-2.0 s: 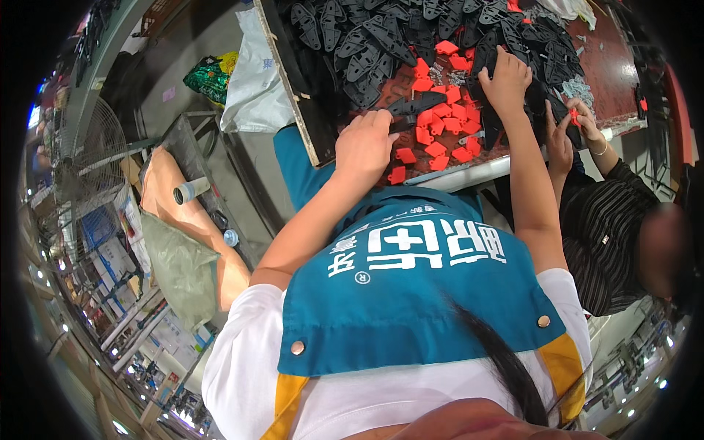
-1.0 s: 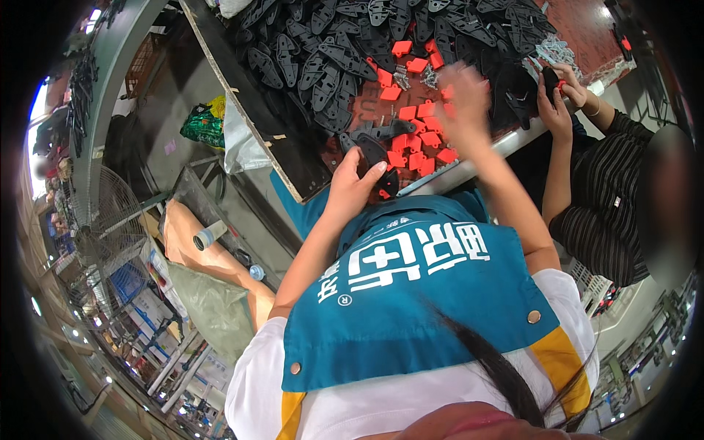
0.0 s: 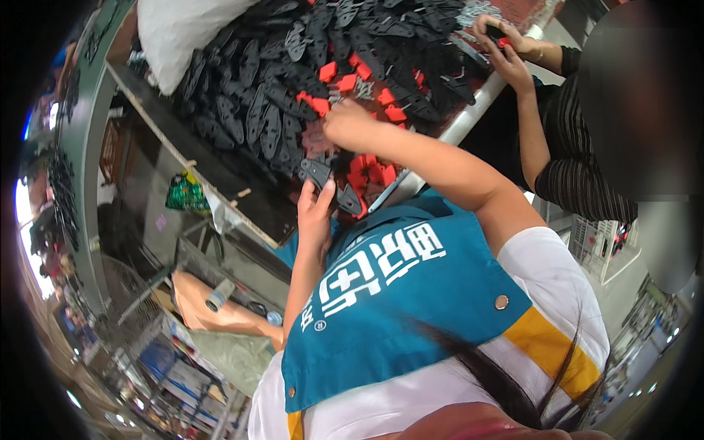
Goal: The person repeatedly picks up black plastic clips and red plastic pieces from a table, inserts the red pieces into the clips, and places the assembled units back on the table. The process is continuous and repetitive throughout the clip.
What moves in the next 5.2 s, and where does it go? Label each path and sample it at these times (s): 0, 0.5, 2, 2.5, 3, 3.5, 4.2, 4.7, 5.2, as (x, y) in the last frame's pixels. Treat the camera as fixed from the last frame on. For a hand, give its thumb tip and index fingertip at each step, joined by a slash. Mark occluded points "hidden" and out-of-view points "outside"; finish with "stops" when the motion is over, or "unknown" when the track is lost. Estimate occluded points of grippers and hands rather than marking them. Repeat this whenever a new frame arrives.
black plastic clip plate: (330, 185) (331, 181) (341, 167) (340, 169) (341, 185) (338, 179) hidden hidden hidden
black plastic clip plate: hidden hidden hidden hidden hidden hidden hidden (300, 123) (344, 150)
left hand: (330, 182)/(330, 173) (342, 178)/(335, 171) (365, 168)/(353, 160) (356, 162)/(348, 161) (322, 164)/(344, 163) (319, 163)/(338, 167) (302, 124)/(276, 117) (306, 131)/(298, 136) (332, 145)/(344, 147)
right hand: (336, 135)/(337, 132) (452, 45)/(452, 44) (367, 160)/(370, 165) (378, 148)/(376, 153) (353, 167)/(350, 165) (350, 177)/(352, 177) (407, 103)/(402, 93) (388, 125)/(379, 121) (361, 146)/(358, 141)

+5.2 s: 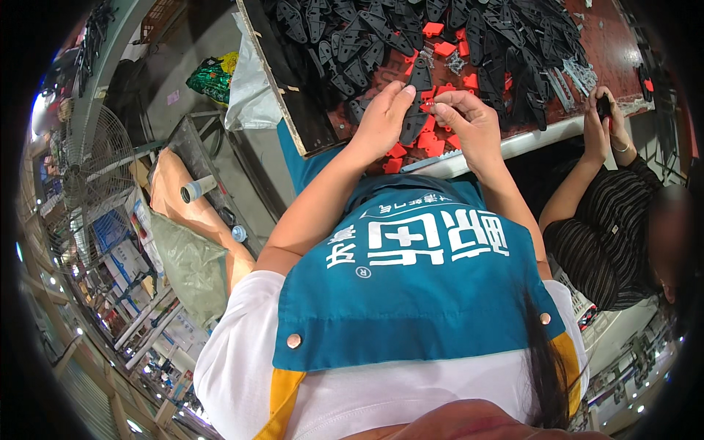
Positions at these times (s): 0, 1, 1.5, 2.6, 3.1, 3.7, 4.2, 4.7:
black plastic clip plate: hidden hidden (400, 59) (416, 102) (501, 61) hidden hidden hidden
black plastic clip plate: hidden hidden hidden hidden hidden (388, 92) (397, 92) (414, 101)
left hand: (411, 89)/(417, 99) (390, 36)/(390, 25) (400, 77)/(394, 55) (414, 113)/(416, 105) (362, 41)/(351, 27) (385, 97)/(393, 90) (399, 97)/(400, 92) (417, 110)/(415, 101)
right hand: (438, 106)/(435, 100) (520, 54)/(525, 50) (439, 40)/(439, 38) (430, 107)/(430, 108) (498, 55)/(504, 54) (434, 55)/(433, 51) (432, 90)/(430, 85) (433, 104)/(430, 100)

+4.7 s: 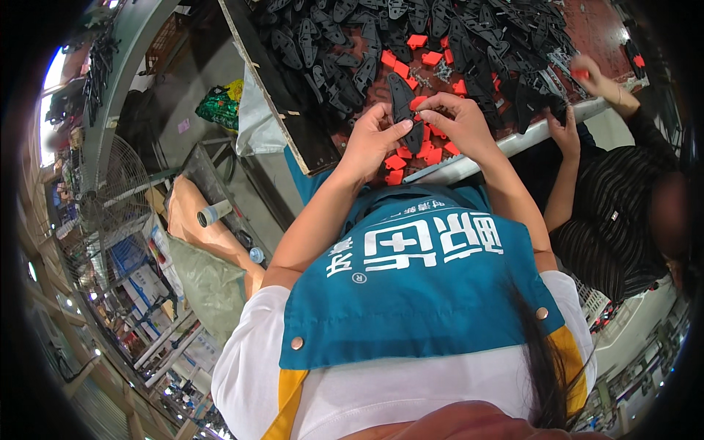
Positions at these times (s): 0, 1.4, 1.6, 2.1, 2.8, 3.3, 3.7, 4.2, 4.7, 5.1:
black plastic clip plate: hidden (378, 62) (387, 82) (391, 98) (487, 50) hidden hidden hidden hidden hidden
black plastic clip plate: hidden hidden hidden hidden hidden (391, 97) (402, 100) (414, 97) (417, 94) (490, 41)
left hand: (409, 121)/(407, 113) (377, 63)/(363, 56) (379, 78)/(371, 74) (386, 89)/(383, 87) (361, 72)/(336, 54) (382, 77)/(383, 75) (396, 90)/(400, 84) (407, 87)/(411, 81) (415, 87)/(415, 81) (387, 51)/(363, 39)
right hand: (424, 113)/(422, 111) (411, 99)/(413, 92) (408, 103)/(410, 94) (404, 97)/(403, 94) (469, 42)/(478, 40) (425, 72)/(426, 64) (419, 96)/(415, 90) (423, 86)/(421, 88) (429, 89)/(428, 88) (473, 37)/(486, 30)

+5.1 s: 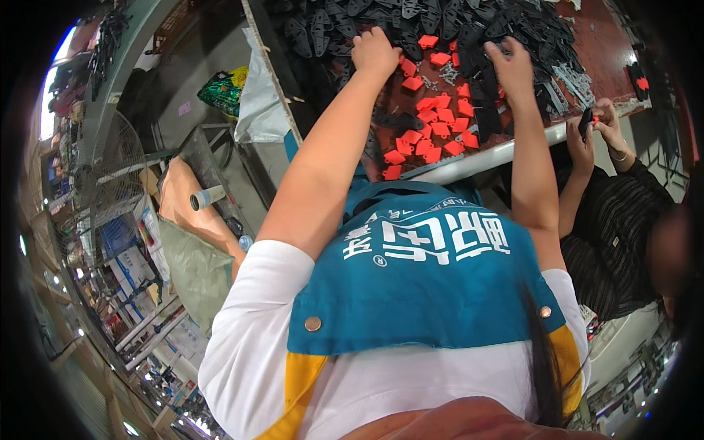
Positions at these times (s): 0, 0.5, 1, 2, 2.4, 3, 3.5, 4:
black plastic clip plate: hidden (390, 61) (386, 82) (404, 108) (409, 120) (430, 122) (435, 112) (459, 84)
left hand: (397, 49)/(374, 35) (395, 53)/(395, 50) (389, 73)/(367, 55) (419, 95)/(414, 88) (423, 100)/(424, 102) (429, 114)/(439, 105) (431, 115)/(443, 98) (418, 88)/(426, 71)
right hand: (483, 43)/(495, 39) (430, 67)/(419, 55) (429, 70)/(422, 61) (432, 85)/(429, 86) (439, 102)/(438, 102) (447, 113)/(446, 106) (450, 111)/(446, 107) (471, 89)/(468, 87)

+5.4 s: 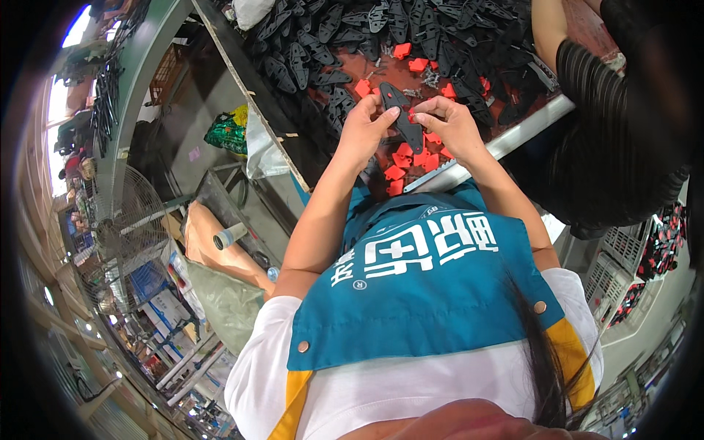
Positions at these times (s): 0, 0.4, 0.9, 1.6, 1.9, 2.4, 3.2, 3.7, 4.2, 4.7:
black plastic clip plate: (401, 117) (411, 115) (466, 52) hidden hidden hidden hidden hidden hidden hidden
black plastic clip plate: hidden hidden hidden hidden hidden (373, 109) (396, 99) hidden hidden hidden
black plastic clip plate: hidden hidden hidden hidden hidden hidden hidden hidden (329, 65) (363, 120)
left hand: (396, 109)/(396, 102) (408, 109)/(405, 101) (355, 72)/(343, 67) (414, 83)/(413, 87) (385, 102)/(372, 95) (370, 95)/(373, 89) (388, 76)/(380, 77) (329, 49)/(299, 39) (330, 70)/(320, 71) (372, 118)/(368, 109)
right hand: (419, 115)/(416, 113) (424, 111)/(424, 115) (462, 66)/(470, 55) (421, 92)/(417, 81) (427, 102)/(422, 95) (429, 107)/(425, 100) (415, 91)/(412, 93) (440, 83)/(438, 79) (384, 66)/(378, 62) (395, 89)/(391, 93)

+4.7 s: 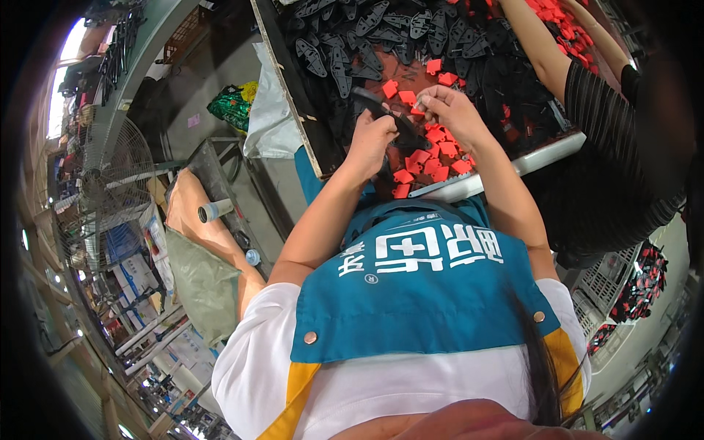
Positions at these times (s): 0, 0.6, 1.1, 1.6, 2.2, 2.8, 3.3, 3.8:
black plastic clip plate: (387, 119) (396, 97) (386, 96) (401, 112) (409, 115) (470, 58) hidden hidden
black plastic clip plate: hidden hidden hidden hidden hidden (368, 57) (387, 76) (420, 113)
left hand: (397, 119)/(394, 109) (413, 114)/(401, 102) (407, 107)/(395, 99) (398, 100)/(413, 110) (402, 97)/(422, 112) (373, 70)/(352, 58) (394, 75)/(383, 73) (420, 110)/(422, 108)
right hand: (424, 97)/(418, 99) (426, 101)/(421, 104) (424, 114)/(419, 110) (428, 110)/(427, 110) (425, 108)/(421, 107) (484, 71)/(480, 71) (459, 96)/(452, 91) (440, 108)/(436, 104)

